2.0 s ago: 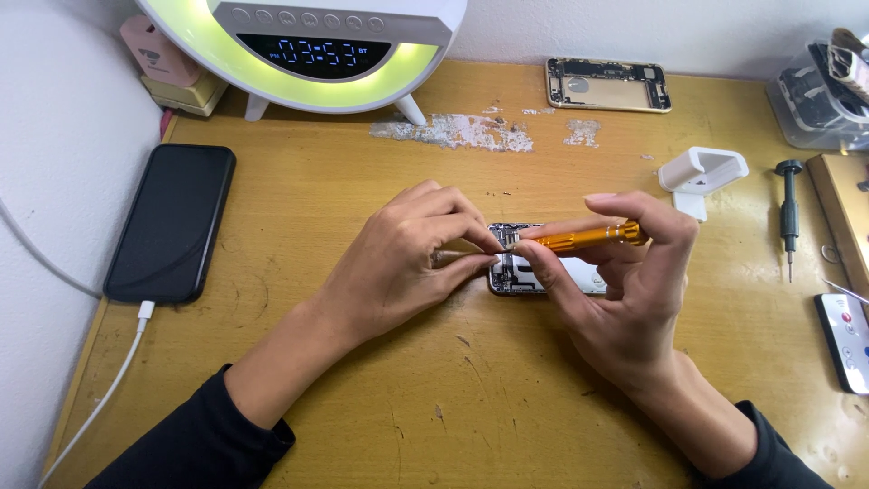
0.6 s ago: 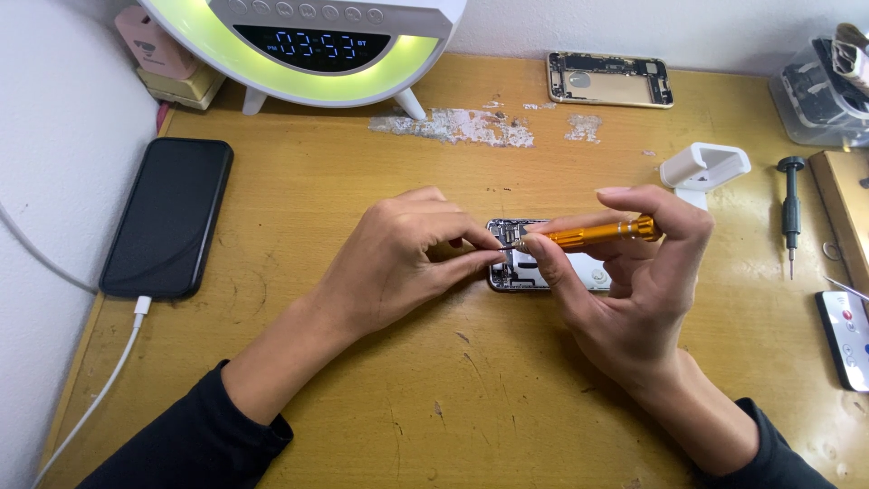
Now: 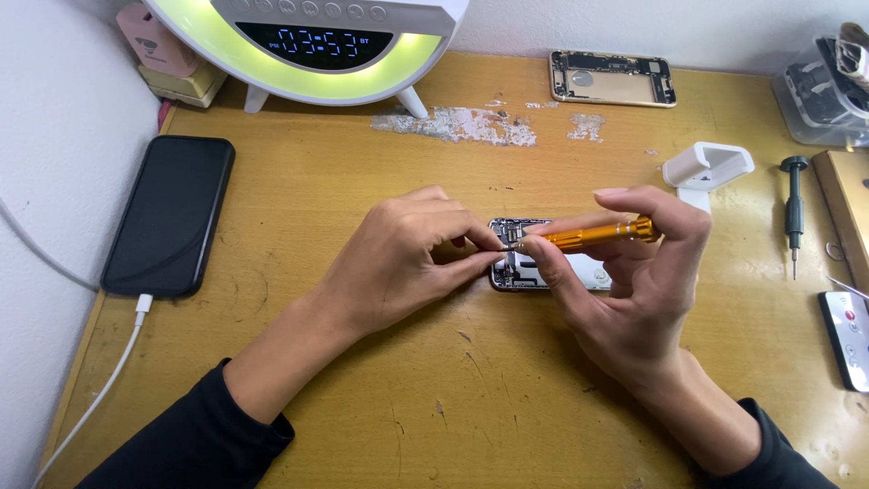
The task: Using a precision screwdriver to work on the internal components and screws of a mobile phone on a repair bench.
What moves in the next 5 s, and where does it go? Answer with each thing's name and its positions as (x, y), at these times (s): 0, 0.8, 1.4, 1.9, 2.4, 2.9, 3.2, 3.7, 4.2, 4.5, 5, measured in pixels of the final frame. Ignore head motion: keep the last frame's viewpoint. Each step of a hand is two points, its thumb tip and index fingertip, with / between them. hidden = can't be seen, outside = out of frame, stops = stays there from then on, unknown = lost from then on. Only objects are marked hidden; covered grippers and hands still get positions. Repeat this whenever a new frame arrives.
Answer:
orange precision screwdriver: (584, 236) (585, 235) (577, 239) (568, 241) (554, 244) (534, 254) (532, 251) (581, 242) (573, 240) (580, 234) (582, 234)
left hand: (502, 261)/(495, 257) (502, 260)/(493, 254) (500, 251)/(477, 243) (501, 254)/(475, 244) (502, 263)/(476, 253) (507, 265)/(474, 257) (505, 262)/(476, 255) (506, 274)/(490, 258) (509, 274)/(484, 263) (506, 262)/(494, 255) (503, 260)/(491, 253)
right hand: (533, 248)/(606, 203) (536, 242)/(613, 203) (530, 245)/(584, 189) (525, 250)/(572, 192) (530, 258)/(560, 177) (498, 264)/(513, 217) (503, 265)/(512, 215) (534, 253)/(614, 192) (523, 256)/(603, 194) (533, 242)/(616, 186) (537, 241)/(620, 189)

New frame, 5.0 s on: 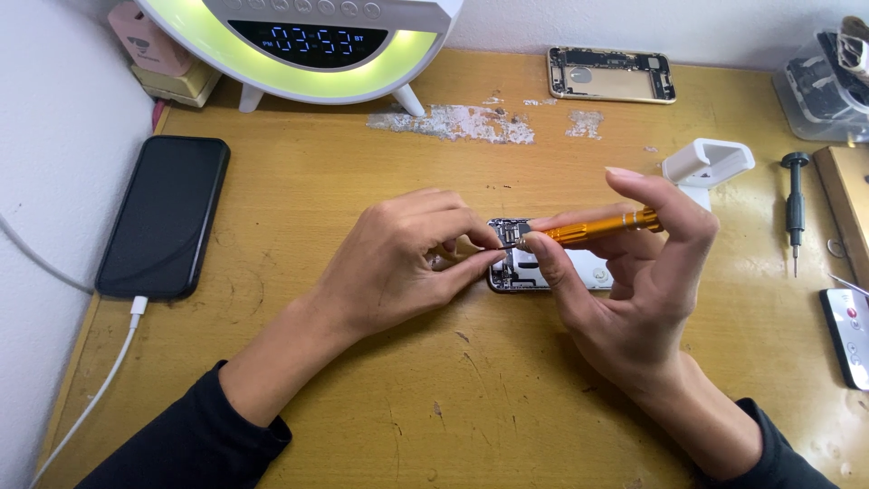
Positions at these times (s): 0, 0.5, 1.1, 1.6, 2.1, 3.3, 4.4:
orange precision screwdriver: (581, 232) (580, 237) (577, 238) (578, 235) (580, 236) (546, 247) (532, 254)
left hand: (501, 259)/(489, 252) (501, 259)/(492, 250) (500, 258)/(490, 255) (498, 258)/(485, 257) (501, 270)/(495, 246) (511, 301)/(505, 216) (510, 296)/(503, 223)
right hand: (535, 240)/(619, 186) (533, 243)/(619, 194) (530, 246)/(609, 192) (530, 242)/(610, 191) (534, 243)/(614, 190) (525, 261)/(538, 202) (483, 273)/(513, 223)

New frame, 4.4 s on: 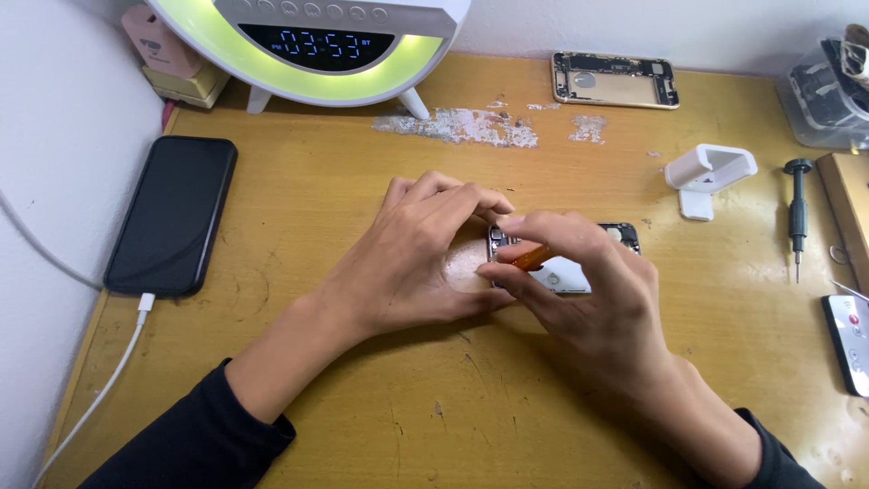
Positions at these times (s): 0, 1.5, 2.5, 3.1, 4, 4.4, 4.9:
orange precision screwdriver: (534, 257) (536, 186) (553, 184) (550, 184) (562, 194) (554, 196) (549, 197)
left hand: (511, 298)/(505, 226) (481, 240)/(480, 195) (475, 214)/(473, 210) (476, 216)/(475, 209) (503, 265)/(495, 210) (504, 271)/(494, 219) (501, 269)/(492, 228)
right hand: (485, 275)/(515, 226) (491, 199)/(546, 144) (512, 187)/(580, 137) (508, 189)/(573, 137) (530, 192)/(577, 141) (522, 196)/(560, 147) (519, 198)/(556, 147)

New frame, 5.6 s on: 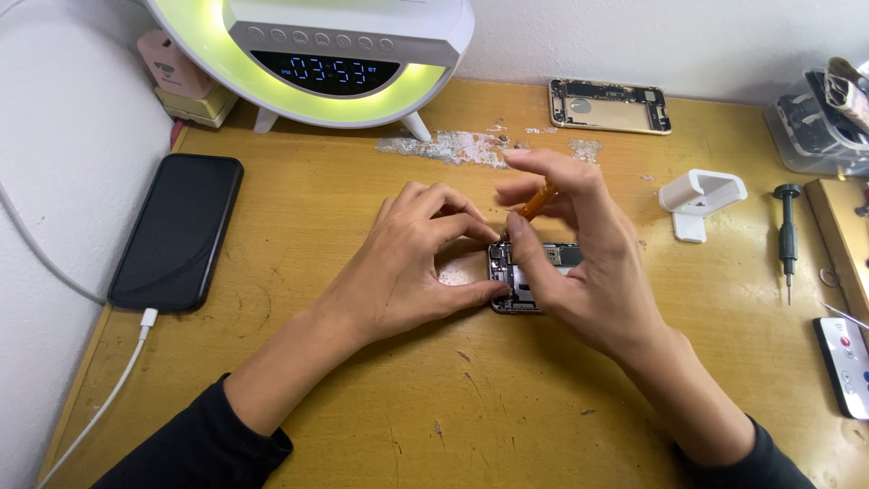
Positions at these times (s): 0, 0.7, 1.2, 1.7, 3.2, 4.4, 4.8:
orange precision screwdriver: (535, 204) (531, 207) (530, 201) (556, 197) (561, 210) (586, 202) (588, 201)
opened phone with exposed logic board: (563, 278) (564, 279) (564, 280) (563, 278) (549, 277) (543, 277) (526, 278)
left hand: (506, 289)/(495, 248) (507, 291)/(493, 244) (505, 290)/(492, 246) (504, 290)/(483, 216) (486, 245)/(484, 240) (484, 268)/(490, 229) (477, 269)/(493, 229)
right hand: (515, 219)/(516, 164) (490, 220)/(510, 161) (508, 212)/(506, 158) (518, 208)/(573, 132) (521, 215)/(580, 160) (546, 204)/(627, 136) (553, 202)/(599, 145)

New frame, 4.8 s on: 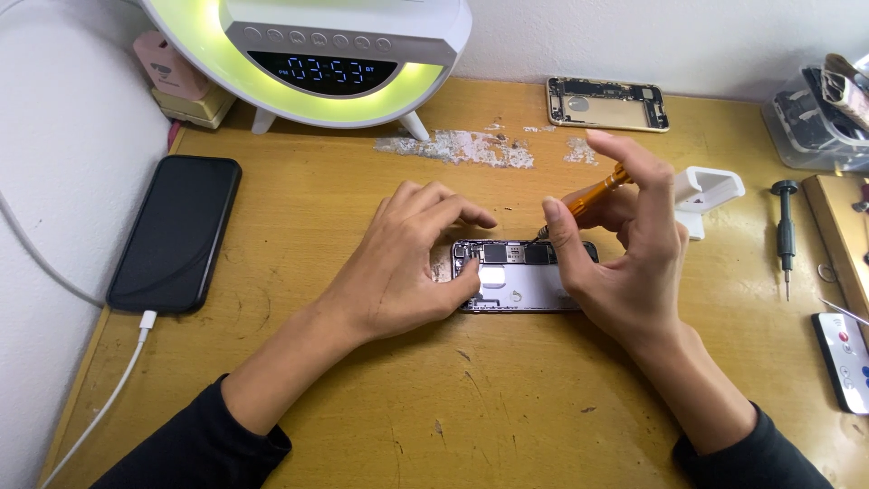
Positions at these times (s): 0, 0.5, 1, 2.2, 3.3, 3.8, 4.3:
orange precision screwdriver: (587, 200) (582, 201) (567, 207) stops
right hand: (551, 201)/(597, 143) (547, 202)/(589, 145) (527, 217)/(556, 163) (540, 210)/(557, 144) (538, 207)/(552, 151) (524, 214)/(545, 156) (539, 213)/(549, 157)

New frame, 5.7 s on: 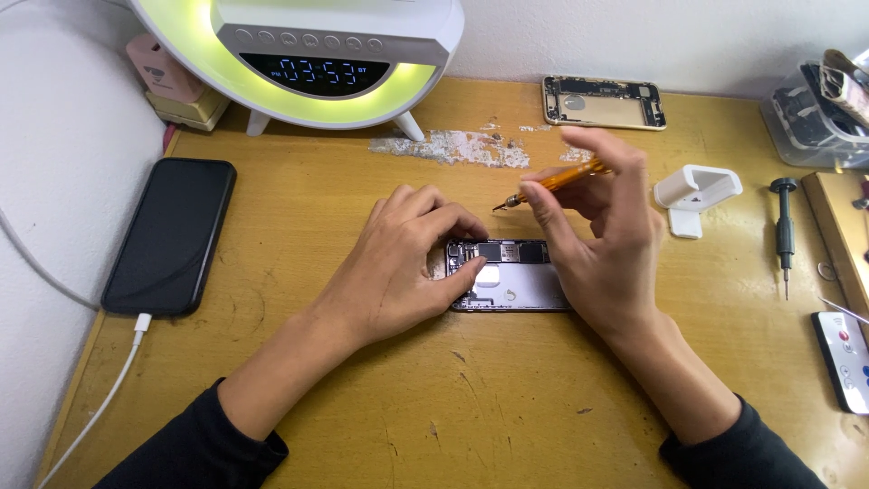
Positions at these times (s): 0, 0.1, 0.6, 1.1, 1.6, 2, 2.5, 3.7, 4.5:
orange precision screwdriver: (557, 182) (567, 179) (562, 196) (559, 199) (558, 199) (558, 200) (556, 200) (585, 196) (570, 195)
opened phone with exposed logic board: (521, 276) (521, 275) (520, 275) (520, 275) (520, 275) (520, 275) (520, 275) (505, 268) (507, 267)
left hand: (482, 263)/(484, 238) (481, 262)/(485, 238) (488, 256)/(482, 238) (485, 248)/(479, 243) (482, 244)/(481, 241) (486, 245)/(483, 241) (484, 246)/(481, 241) (456, 248)/(467, 234) (479, 256)/(474, 231)
right hand: (525, 188)/(568, 139) (535, 182)/(584, 135) (534, 198)/(584, 147) (534, 200)/(584, 147) (533, 201)/(582, 149) (532, 201)/(581, 149) (532, 204)/(577, 152) (559, 195)/(593, 146) (533, 217)/(558, 158)

